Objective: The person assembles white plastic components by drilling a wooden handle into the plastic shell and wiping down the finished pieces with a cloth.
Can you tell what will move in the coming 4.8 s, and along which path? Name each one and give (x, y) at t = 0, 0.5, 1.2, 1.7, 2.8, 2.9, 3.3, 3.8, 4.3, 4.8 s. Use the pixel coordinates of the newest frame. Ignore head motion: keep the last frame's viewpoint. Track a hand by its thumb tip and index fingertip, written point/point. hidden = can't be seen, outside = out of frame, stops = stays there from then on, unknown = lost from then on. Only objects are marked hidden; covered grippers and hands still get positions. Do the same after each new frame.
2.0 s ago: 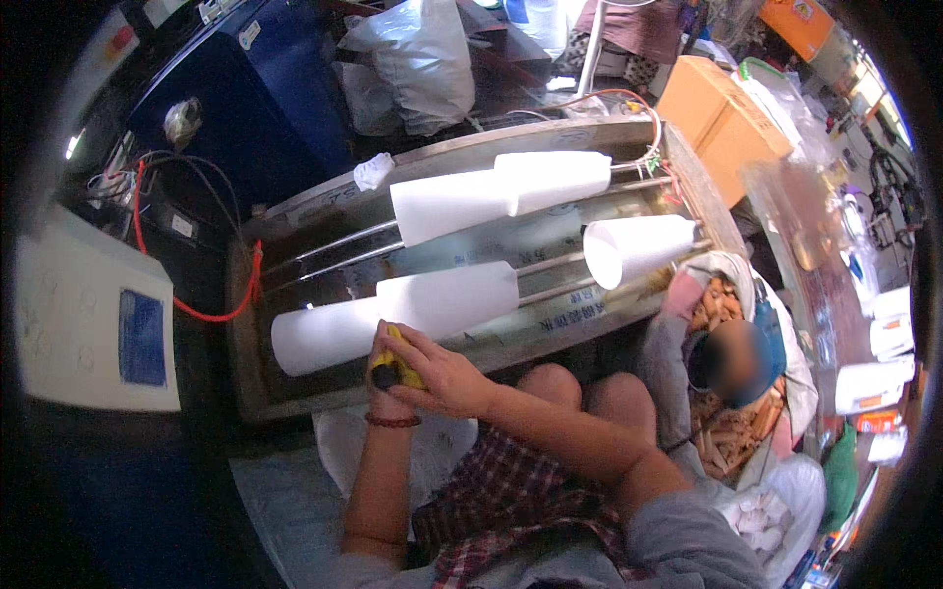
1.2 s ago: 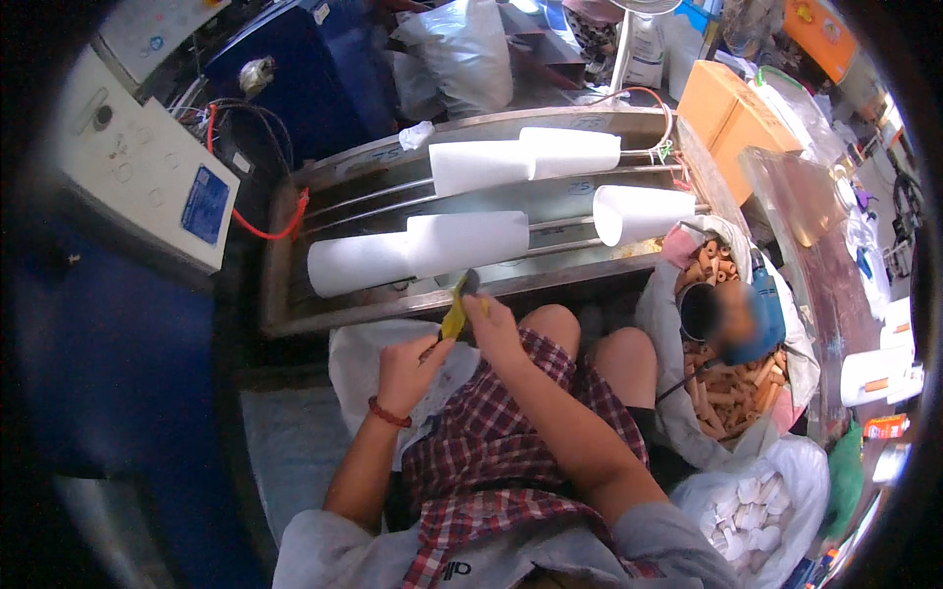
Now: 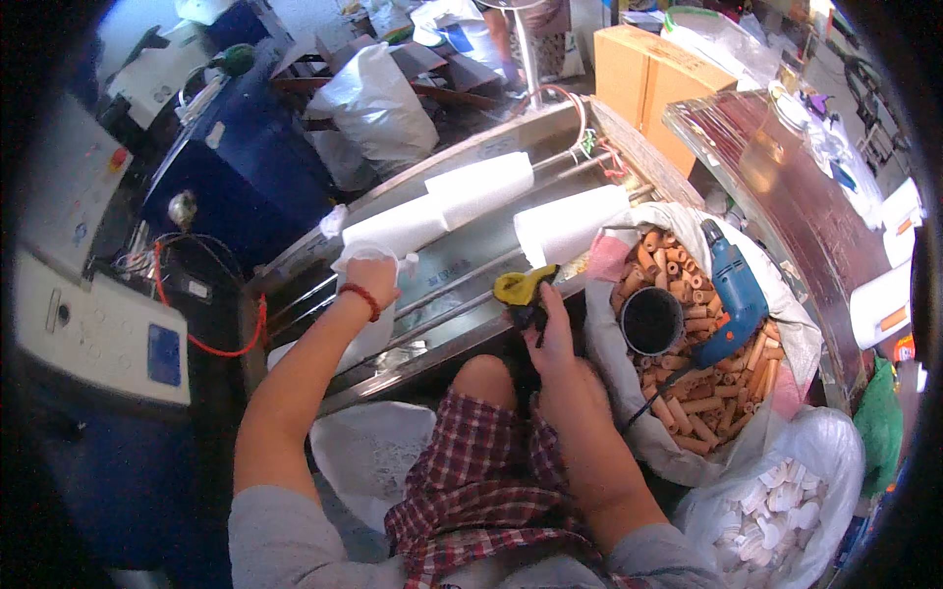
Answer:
yellow and black cloth: (522, 293) (334, 264) (302, 336) (337, 275) (559, 504) (634, 456) (698, 420) stops
white plastic jug shell: (364, 306) (362, 302) (334, 325) (352, 345) (445, 443) (456, 459) (469, 465) (492, 470) (493, 480) (479, 502)
left hand: (400, 291)/(386, 277) (355, 324)/(331, 317) (313, 372)/(285, 352) (323, 386)/(298, 374) (347, 442)/(379, 432) (363, 458)/(394, 449) (389, 458)/(393, 450) (414, 458)/(386, 431) (428, 462)/(411, 424) (432, 475)/(413, 435)
right hand: (547, 286)/(531, 279) (319, 268)/(335, 253) (300, 346)/(295, 320) (330, 282)/(356, 276) (593, 483)/(568, 472) (663, 449)/(655, 431) (738, 340)/(748, 335) (759, 326)/(766, 319) (599, 412)/(602, 385) (455, 474)/(439, 450)

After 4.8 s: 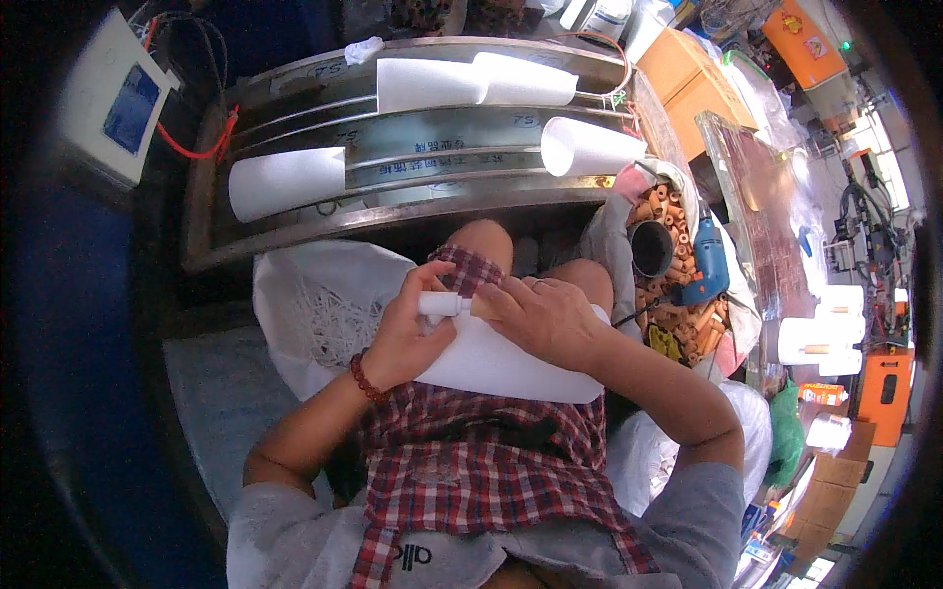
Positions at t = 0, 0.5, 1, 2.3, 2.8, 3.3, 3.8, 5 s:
white plastic jug shell: (508, 361) (508, 374) (518, 374) (521, 370) (528, 332) (495, 207) (373, 168) (431, 185)
wooden handle: (483, 308) (487, 324) (475, 332) (490, 320) (522, 265) (410, 200) (326, 218) (413, 284)
left hand: (451, 324)/(447, 268) (454, 338)/(449, 289) (455, 348)/(445, 310) (463, 339)/(454, 299) (521, 281)/(506, 262) (427, 211)/(425, 207) (341, 212)/(362, 205) (408, 260)/(416, 254)
right hand: (490, 323)/(487, 288) (490, 339)/(491, 310) (477, 342)/(479, 331) (504, 335)/(497, 300) (706, 453)/(706, 453) (697, 444)/(698, 444) (704, 452)/(707, 453) (502, 293)/(580, 204)

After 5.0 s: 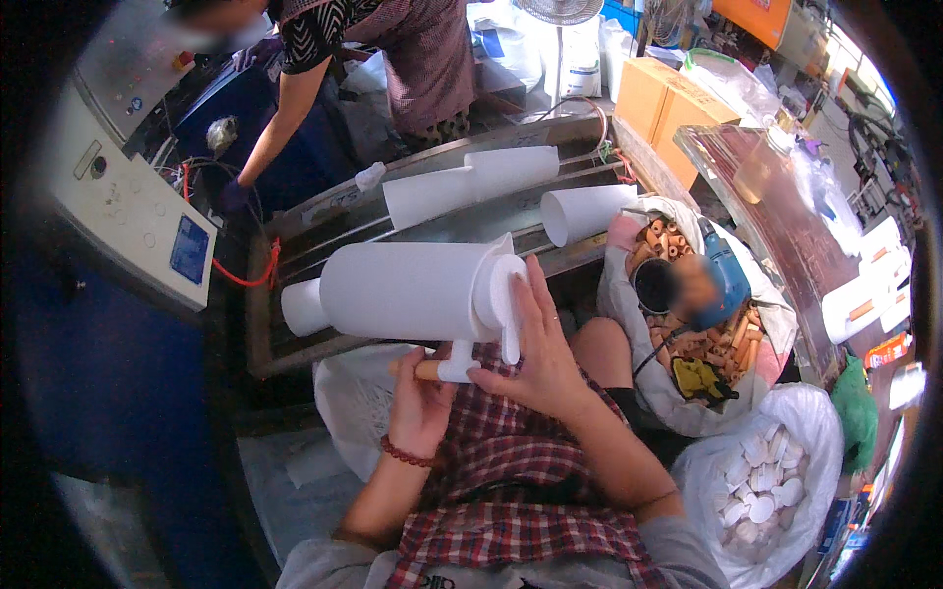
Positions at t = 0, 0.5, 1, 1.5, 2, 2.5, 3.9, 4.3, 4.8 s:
white plastic jug shell: (417, 292) (446, 313) (447, 312) (452, 316) (447, 307) (452, 305) (525, 412) (537, 413) (537, 413)
wooden handle: (427, 370) (422, 383) (421, 386) (426, 392) (424, 382) (423, 384) hidden (499, 363) (499, 363)
left hand: (419, 351)/(427, 346) (423, 367)/(431, 367) (422, 368)/(432, 366) (429, 374)/(440, 372) (429, 362)/(436, 358) (429, 366)/(434, 361) (511, 368)/(522, 355) (613, 302)/(619, 294) (648, 282)/(645, 284)
right hand: (487, 363)/(522, 276) (535, 364)/(545, 318) (532, 355)/(540, 301) (559, 313)/(567, 288) (545, 362)/(552, 306) (540, 357)/(552, 305) (729, 337)/(722, 333) (723, 302)/(716, 305) (734, 286)/(720, 285)

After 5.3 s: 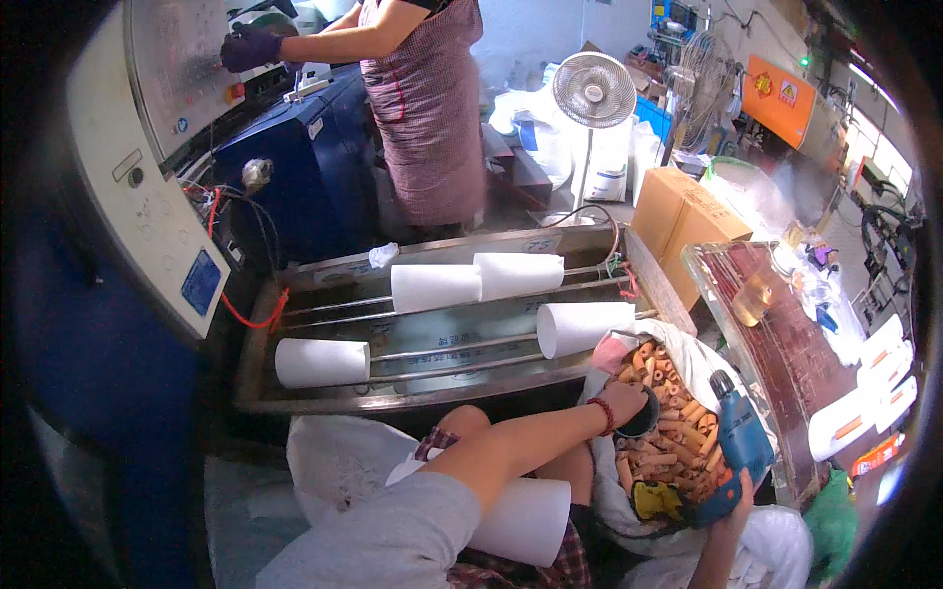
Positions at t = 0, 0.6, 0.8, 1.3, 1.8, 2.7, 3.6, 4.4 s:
blue electric drill: (741, 443) (629, 485) (588, 489) (585, 484) stops
left hand: (633, 404)/(635, 399) (495, 393)/(497, 388) (457, 408)/(458, 407) (464, 417)/(467, 415) (458, 411)/(459, 409) (453, 416)/(453, 416) stops
right hand: (746, 468)/(737, 464) (658, 514)/(636, 514) (615, 511)/(596, 510) (608, 510)/(592, 509) stops

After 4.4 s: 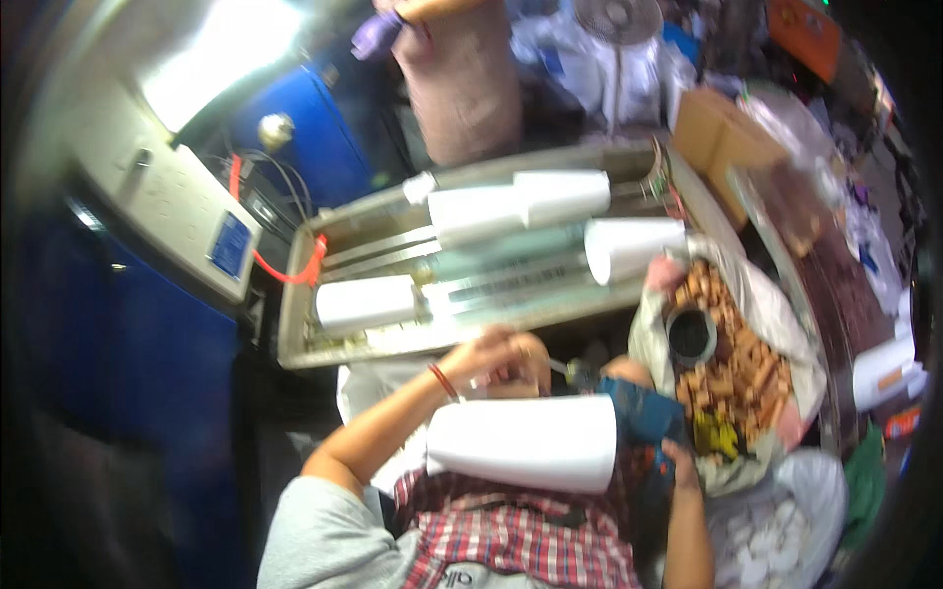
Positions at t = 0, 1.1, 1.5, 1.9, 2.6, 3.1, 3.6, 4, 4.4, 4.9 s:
white plastic jug shell: (522, 442) (472, 431) (472, 431) (479, 435) (490, 443) (492, 448) (490, 451) (535, 487) (566, 448) (517, 437)
wooden handle: (510, 392) (469, 368) (471, 367) (487, 372) (501, 380) (503, 383) (479, 391) (491, 472) (546, 445) (507, 427)
blue electric drill: (642, 415) (648, 427) (649, 428) (651, 425) (632, 415) (633, 409) (646, 411) (779, 340) (760, 323) (761, 327)
left hand: (513, 345)/(514, 346) (469, 385)/(469, 378) (470, 385)/(471, 375) (478, 389)/(481, 376) (487, 401)/(486, 385) (487, 406)/(488, 387) (460, 413)/(462, 392) (484, 494)/(458, 469) (524, 477)/(513, 443) (477, 458)/(460, 388)
right hand: (666, 444)/(653, 440) (680, 452)/(662, 440) (681, 452)/(661, 440) (682, 452)/(661, 437) (665, 448)/(650, 416) (664, 446)/(649, 413) (680, 454)/(667, 419) (779, 361)/(766, 354) (763, 327)/(751, 323) (737, 372)/(747, 351)

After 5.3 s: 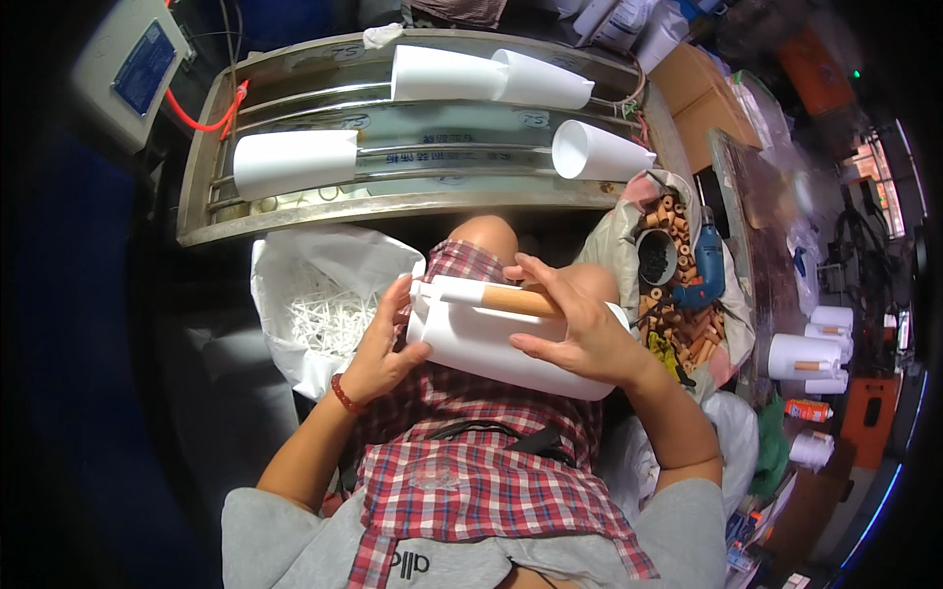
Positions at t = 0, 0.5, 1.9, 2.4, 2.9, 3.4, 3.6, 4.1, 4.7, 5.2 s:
white plastic jug shell: (508, 346) (544, 334) (697, 359) (839, 389) (816, 384) (798, 334) (804, 329) stops
wooden handle: (520, 300) (527, 304) (779, 375) (844, 434) (819, 403) (805, 350) stops
white plastic jug shell: hidden hidden hidden hidden hidden hidden hidden (239, 351) (235, 355) (213, 347)
left hand: (431, 347)/(410, 276) (429, 324)/(428, 278) (318, 166)/(308, 112) unknown
right hand: (522, 349)/(524, 262) (636, 323)/(641, 282) (683, 330)/(679, 320) (814, 402)/(806, 405) (803, 383)/(792, 384) (778, 345)/(780, 343) (787, 349)/(786, 352) (656, 312)/(654, 302) (600, 351)/(594, 344) (538, 316)/(526, 309)

